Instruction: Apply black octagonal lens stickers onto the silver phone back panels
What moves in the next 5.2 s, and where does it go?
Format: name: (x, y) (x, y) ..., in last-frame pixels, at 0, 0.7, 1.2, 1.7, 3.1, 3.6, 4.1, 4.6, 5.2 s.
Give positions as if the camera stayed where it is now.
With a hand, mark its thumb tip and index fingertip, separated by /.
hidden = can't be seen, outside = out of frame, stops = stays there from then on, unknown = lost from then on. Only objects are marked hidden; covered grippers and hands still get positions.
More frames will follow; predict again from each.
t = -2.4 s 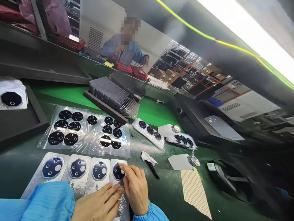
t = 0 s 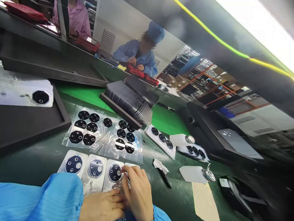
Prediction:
blue protective film pieces: hidden outside (116, 195) hidden outside outside outside outside outside
left hand: outside/(127, 218) outside/(126, 216) (125, 202)/(127, 218) unknown
right hand: (127, 173)/(120, 170) (118, 168)/(112, 170) unknown

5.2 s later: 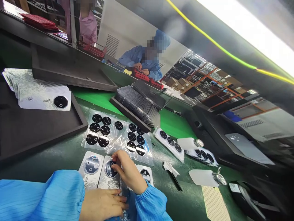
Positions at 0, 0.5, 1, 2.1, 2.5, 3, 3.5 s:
blue protective film pieces: (114, 219) (113, 219) (112, 219) (85, 213) (73, 211) (72, 214) (74, 213)
right hand: (116, 165)/(113, 161) (115, 165)/(114, 163) (113, 169)/(109, 160) (123, 208)/(110, 202) (117, 209)/(106, 204) (103, 169)/(92, 163) (102, 163)/(96, 161)

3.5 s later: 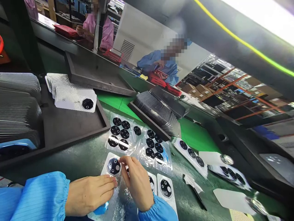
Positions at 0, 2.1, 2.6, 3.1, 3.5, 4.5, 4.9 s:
blue protective film pieces: (101, 209) hidden (196, 180) (183, 160) (183, 162) (185, 164) (185, 163)

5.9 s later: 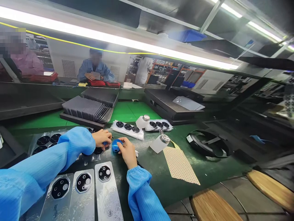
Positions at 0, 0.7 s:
blue protective film pieces: (116, 145) (110, 148)
right hand: (119, 143)/(117, 142) (114, 148)/(110, 145)

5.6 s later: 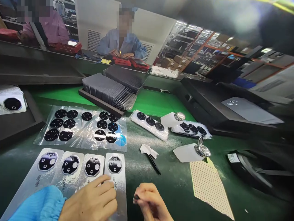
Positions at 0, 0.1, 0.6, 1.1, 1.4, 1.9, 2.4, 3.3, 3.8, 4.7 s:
small black adhesive piece: (136, 197) (133, 184) (131, 179) (119, 167) (115, 168) (116, 166) (117, 167) (131, 158) (129, 160) (121, 159)
left hand: outside/(109, 215) (117, 196)/(110, 200) (116, 185)/(111, 188) (115, 181)/(110, 187) (115, 182)/(110, 188) (115, 184)/(111, 188) (114, 183)/(110, 187) (114, 184)/(112, 188) (107, 174)/(106, 182) (108, 174)/(108, 180)
right hand: (140, 199)/(137, 199) (137, 186)/(135, 187) (134, 181)/(130, 182) (127, 167)/(121, 169) (124, 167)/(117, 168) (123, 168)/(117, 167) (123, 168)/(118, 168) (137, 159)/(131, 160) (133, 161)/(128, 164) (123, 161)/(119, 159)

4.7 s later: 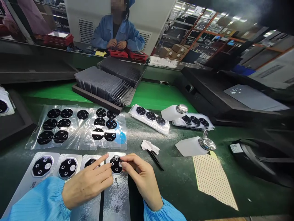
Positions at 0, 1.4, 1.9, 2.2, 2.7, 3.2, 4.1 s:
small black adhesive piece: (120, 160) (111, 162) (122, 153) (129, 151) (134, 150) (132, 155) (87, 174)
left hand: (108, 176)/(108, 182) (107, 176)/(108, 180) (106, 175)/(108, 182) (102, 169)/(112, 172) (78, 193)/(85, 196) (81, 190)/(84, 195) (85, 191)/(87, 194)
right hand: (123, 161)/(119, 160) (118, 161)/(113, 164) (128, 153)/(122, 152) (130, 154)/(129, 149) (135, 151)/(133, 150) (133, 156)/(131, 153) (95, 174)/(89, 176)

